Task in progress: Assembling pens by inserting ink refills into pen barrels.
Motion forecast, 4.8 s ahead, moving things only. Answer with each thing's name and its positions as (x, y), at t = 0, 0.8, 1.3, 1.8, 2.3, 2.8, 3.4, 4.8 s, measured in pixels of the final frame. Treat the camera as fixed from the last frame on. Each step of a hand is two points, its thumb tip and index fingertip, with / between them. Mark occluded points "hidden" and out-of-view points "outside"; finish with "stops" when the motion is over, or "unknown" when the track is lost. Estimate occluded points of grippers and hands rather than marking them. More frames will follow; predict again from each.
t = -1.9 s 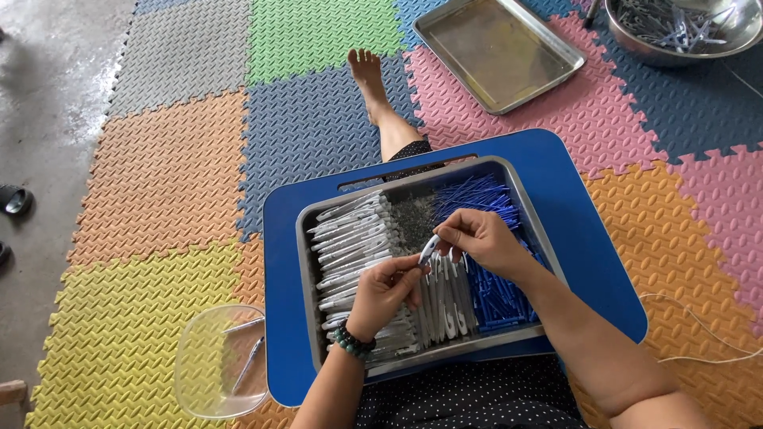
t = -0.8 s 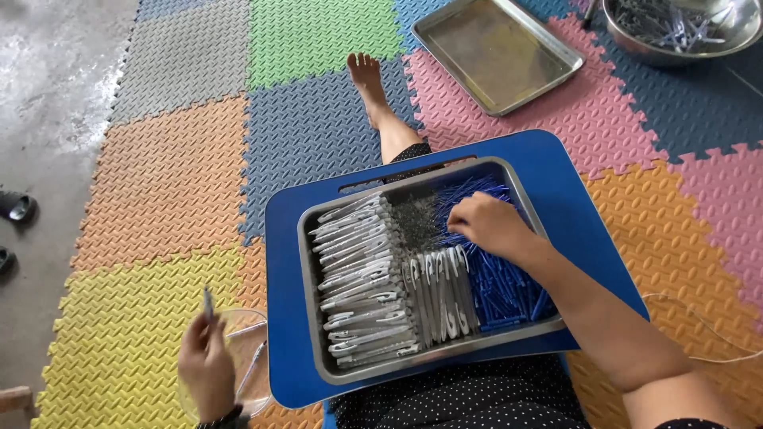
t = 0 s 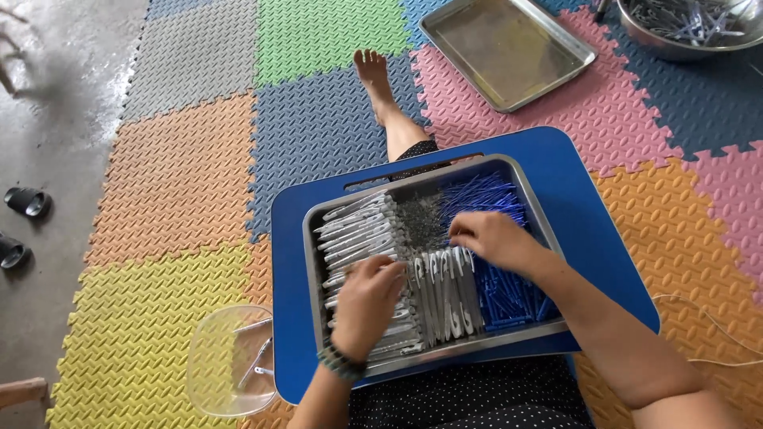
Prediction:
thin blue ink refill: hidden hidden hidden hidden (479, 210) (498, 209) (471, 232) (448, 259)
left hand: (402, 275)/(401, 264) (433, 265)/(428, 237) (448, 289)/(435, 254) (435, 281)/(434, 260) (424, 270)/(420, 240) (421, 270)/(422, 241) (427, 275)/(430, 246) (436, 280)/(441, 256)
right hand: (454, 243)/(454, 237) (444, 258)/(443, 250) (443, 270)/(441, 263) (437, 257)/(439, 244) (486, 214)/(483, 207) (516, 203)/(511, 203) (503, 214)/(494, 216) (461, 259)/(454, 250)

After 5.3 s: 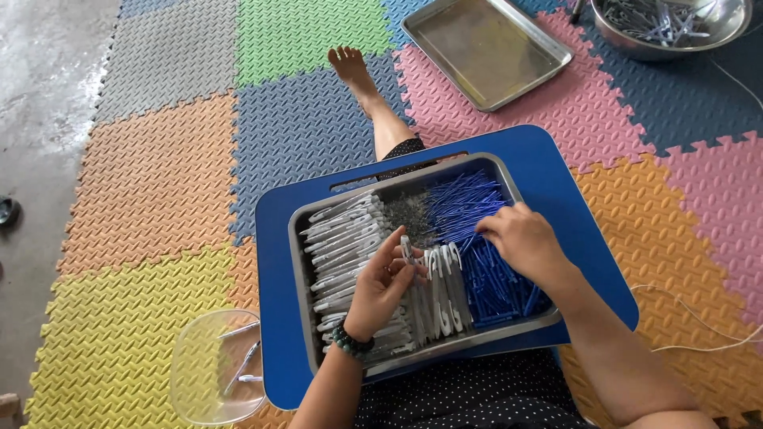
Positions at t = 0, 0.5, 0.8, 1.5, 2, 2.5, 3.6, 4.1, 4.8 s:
white pen barrel: (407, 250) (397, 243) (396, 244) (422, 253) (423, 255) (426, 251) (425, 254) (423, 250) (392, 243)
blue pen plunger: hidden hidden hidden (436, 219) (435, 227) (435, 230) (431, 242) (427, 239) hidden
left hand: (408, 265)/(401, 228) (396, 258)/(391, 227) (400, 261)/(393, 227) (417, 274)/(422, 251) (419, 274)/(424, 252) (414, 270)/(418, 257) (414, 271)/(419, 261) (414, 268)/(417, 256) (375, 262)/(383, 250)
right hand: (486, 235)/(482, 232) (475, 244)/(477, 237) (476, 238)/(480, 234) (437, 229)/(432, 197) (441, 223)/(433, 202) (442, 219)/(433, 215) (434, 236)/(427, 239) (428, 227)/(428, 237) (427, 206)/(426, 205)

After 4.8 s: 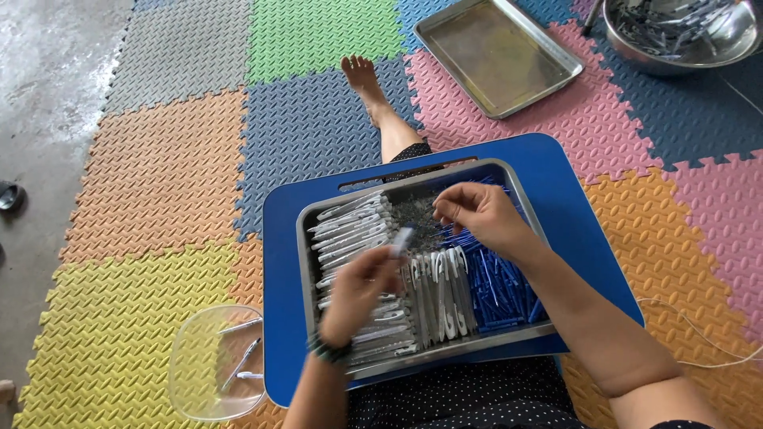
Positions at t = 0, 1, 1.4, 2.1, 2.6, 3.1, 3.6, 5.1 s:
white pen barrel: (401, 242) (250, 354) stops
white pen barrel: hidden hidden hidden (426, 247) (427, 245) (413, 243) (408, 248) (434, 268)
left hand: (384, 260)/(392, 249) (415, 267)/(402, 246) (424, 266)/(412, 259) (423, 255)/(423, 233) (424, 254)/(426, 241) (411, 252)/(413, 227) (408, 253)/(406, 229) (428, 273)/(438, 254)
right hand: (438, 206)/(436, 206) (431, 229)/(432, 225) (432, 229)/(432, 218) (435, 221)/(433, 212) (433, 236)/(433, 225) (495, 208)/(494, 204) (500, 288)/(489, 286) (452, 283)/(406, 247)

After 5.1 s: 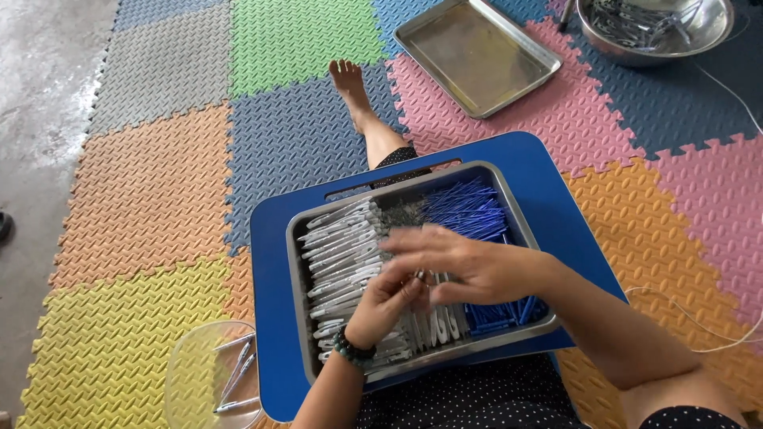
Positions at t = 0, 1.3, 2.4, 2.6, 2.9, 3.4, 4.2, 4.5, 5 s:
white pen barrel: (421, 276) (416, 256) (424, 262) (422, 259) (423, 257) (416, 253) stops
right hand: (434, 294)/(388, 260) (490, 256)/(491, 255) (445, 219)/(441, 207) (440, 223)/(437, 208) (441, 220)/(436, 215) (444, 219)/(435, 216) (432, 237)/(429, 242) (430, 234)/(432, 252) (428, 226)/(446, 257)

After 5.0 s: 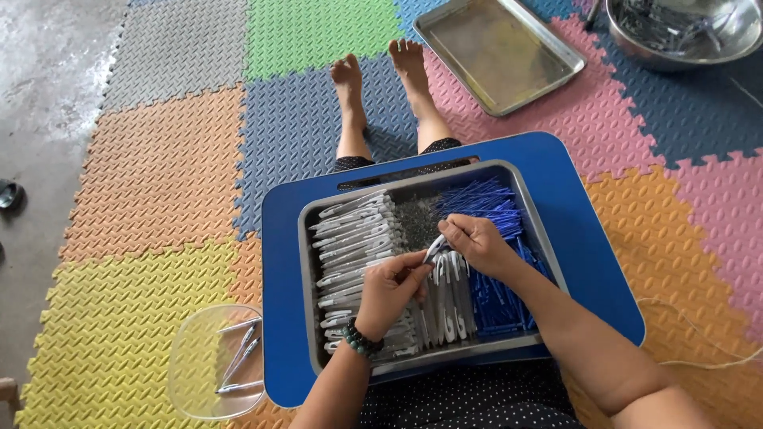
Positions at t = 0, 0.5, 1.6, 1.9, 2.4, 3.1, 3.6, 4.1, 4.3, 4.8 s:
white pen barrel: (434, 249) (444, 249) (248, 383) stops
white pen barrel: hidden hidden hidden hidden (444, 268) (431, 261) (416, 252) (420, 256) (419, 254) (424, 260)
thin blue ink refill: hidden hidden hidden hidden hidden hidden (492, 216) (477, 220) (453, 236) (453, 240)
left hand: (423, 270)/(424, 256) (424, 268)/(426, 254) (302, 303)/(298, 270) (455, 284)/(435, 252) (452, 271)/(451, 246) (435, 271)/(429, 250) (419, 263)/(411, 235) (416, 265)/(418, 238) (416, 267)/(417, 239) (423, 271)/(425, 243)
right hand: (444, 221)/(460, 253) (445, 219)/(460, 252) (426, 231)/(431, 229) (444, 233)/(438, 221) (481, 224)/(476, 217) (435, 253)/(432, 239) (501, 217)/(499, 211) (496, 216)/(493, 214) (481, 228)/(477, 227) (486, 224)/(472, 225)

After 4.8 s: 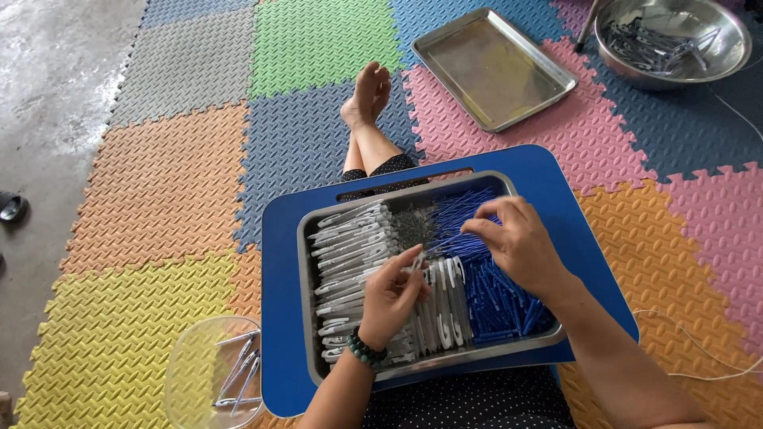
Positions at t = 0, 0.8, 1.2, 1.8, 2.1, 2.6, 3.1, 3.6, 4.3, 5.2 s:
white pen barrel: (417, 262) (419, 258) (415, 253) (426, 257) (420, 253) (431, 264) (431, 263) stops
blue pen plunger: hidden hidden hidden (437, 225) (434, 239) (445, 231) (439, 245) (437, 241) (443, 239) (443, 246)
left hand: (417, 272)/(419, 245) (418, 270)/(415, 240) (410, 264)/(412, 237) (424, 273)/(427, 245) (419, 270)/(420, 242) (428, 279)/(432, 251) (428, 280)/(430, 253) (426, 280)/(431, 255) (424, 276)/(429, 258) (424, 278)/(431, 264)
right hand: (478, 226)/(464, 226) (477, 212)/(478, 212) (469, 214)/(469, 211) (441, 228)/(435, 202) (445, 242)/(436, 232) (444, 239)/(442, 219) (444, 233)/(441, 227) (445, 236)/(437, 230) (448, 226)/(448, 231) (447, 239)/(444, 245)

